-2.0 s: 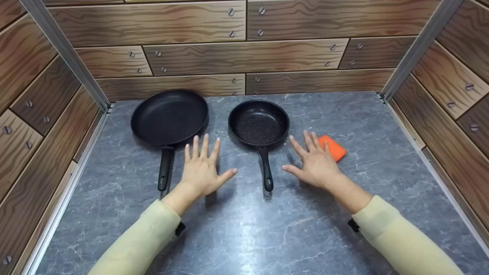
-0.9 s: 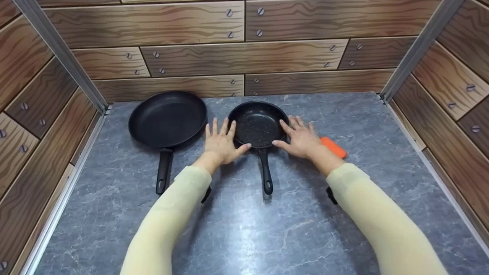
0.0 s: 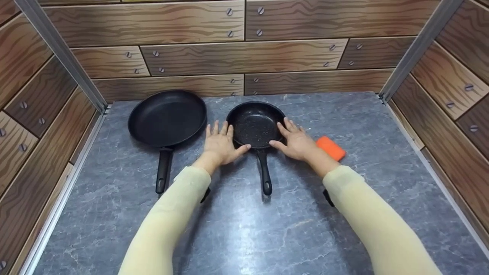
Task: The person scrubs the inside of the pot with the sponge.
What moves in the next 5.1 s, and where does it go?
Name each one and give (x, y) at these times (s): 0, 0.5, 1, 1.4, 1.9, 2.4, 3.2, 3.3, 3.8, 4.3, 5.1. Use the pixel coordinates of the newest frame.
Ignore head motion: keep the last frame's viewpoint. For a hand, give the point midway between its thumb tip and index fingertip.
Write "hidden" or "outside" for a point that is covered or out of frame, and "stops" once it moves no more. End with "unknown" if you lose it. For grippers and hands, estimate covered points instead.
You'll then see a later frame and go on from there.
small black speckled frying pan: (257, 128) (253, 133) (248, 138) (246, 141) (242, 146) (237, 152) stops
right hand: (281, 136) (277, 141) (273, 146) (271, 150) unknown

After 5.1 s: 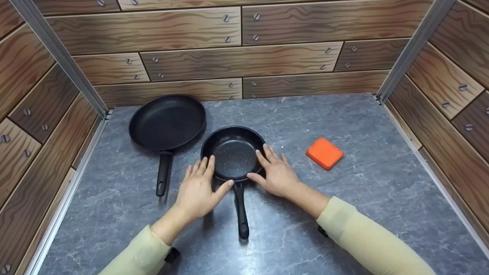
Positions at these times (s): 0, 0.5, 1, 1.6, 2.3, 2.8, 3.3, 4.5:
left hand: (230, 171) (233, 177) (236, 188) (248, 192) stops

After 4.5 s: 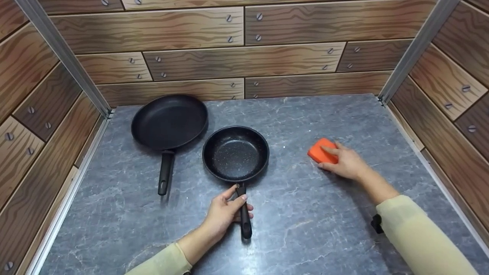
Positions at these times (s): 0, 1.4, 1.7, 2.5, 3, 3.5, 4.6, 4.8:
orange sponge: (325, 153) (323, 150) (318, 145) (282, 133) (252, 137) (241, 143) (234, 147) (232, 148)
right hand: (324, 157) (324, 155) (320, 152) (286, 143) (257, 147) (246, 153) (239, 157) (238, 158)

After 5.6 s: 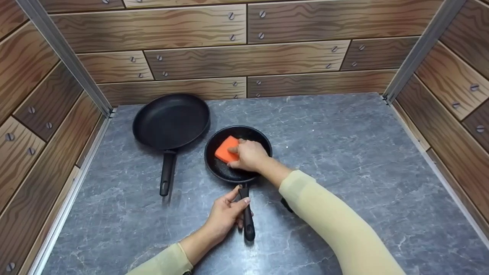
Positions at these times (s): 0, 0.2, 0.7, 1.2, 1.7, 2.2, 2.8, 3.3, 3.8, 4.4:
orange sponge: (229, 150) (229, 151) (225, 153) (223, 157) (227, 165) (234, 170) (244, 171) (254, 168) (263, 165) (266, 155)
right hand: (235, 161) (235, 161) (232, 162) (230, 166) (236, 173) (243, 177) (253, 177) (261, 174) (267, 172) (273, 165)

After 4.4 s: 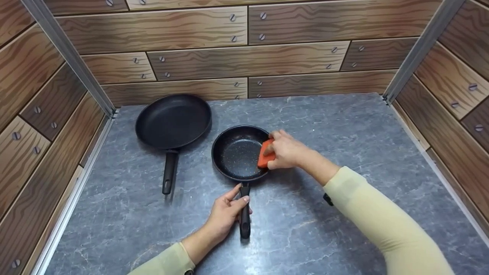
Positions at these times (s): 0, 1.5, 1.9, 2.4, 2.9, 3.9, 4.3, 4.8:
orange sponge: (267, 154) (262, 143) (254, 140) (244, 139) (239, 140) (225, 146) (224, 148) (227, 157)
right hand: (274, 164) (266, 152) (258, 150) (249, 149) (244, 149) (232, 150) (231, 155) (234, 165)

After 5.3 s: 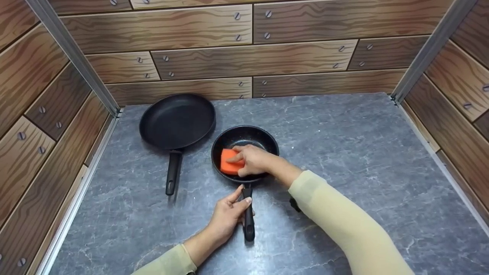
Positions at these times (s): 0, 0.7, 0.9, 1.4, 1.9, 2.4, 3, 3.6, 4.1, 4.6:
orange sponge: (233, 162) (243, 166) (247, 167) (251, 164) (256, 158) (255, 152) (253, 150) (248, 150) (241, 152) (239, 157)
right hand: (241, 170) (252, 174) (255, 174) (259, 173) (263, 167) (262, 161) (260, 159) (254, 161) (248, 163) (248, 167)

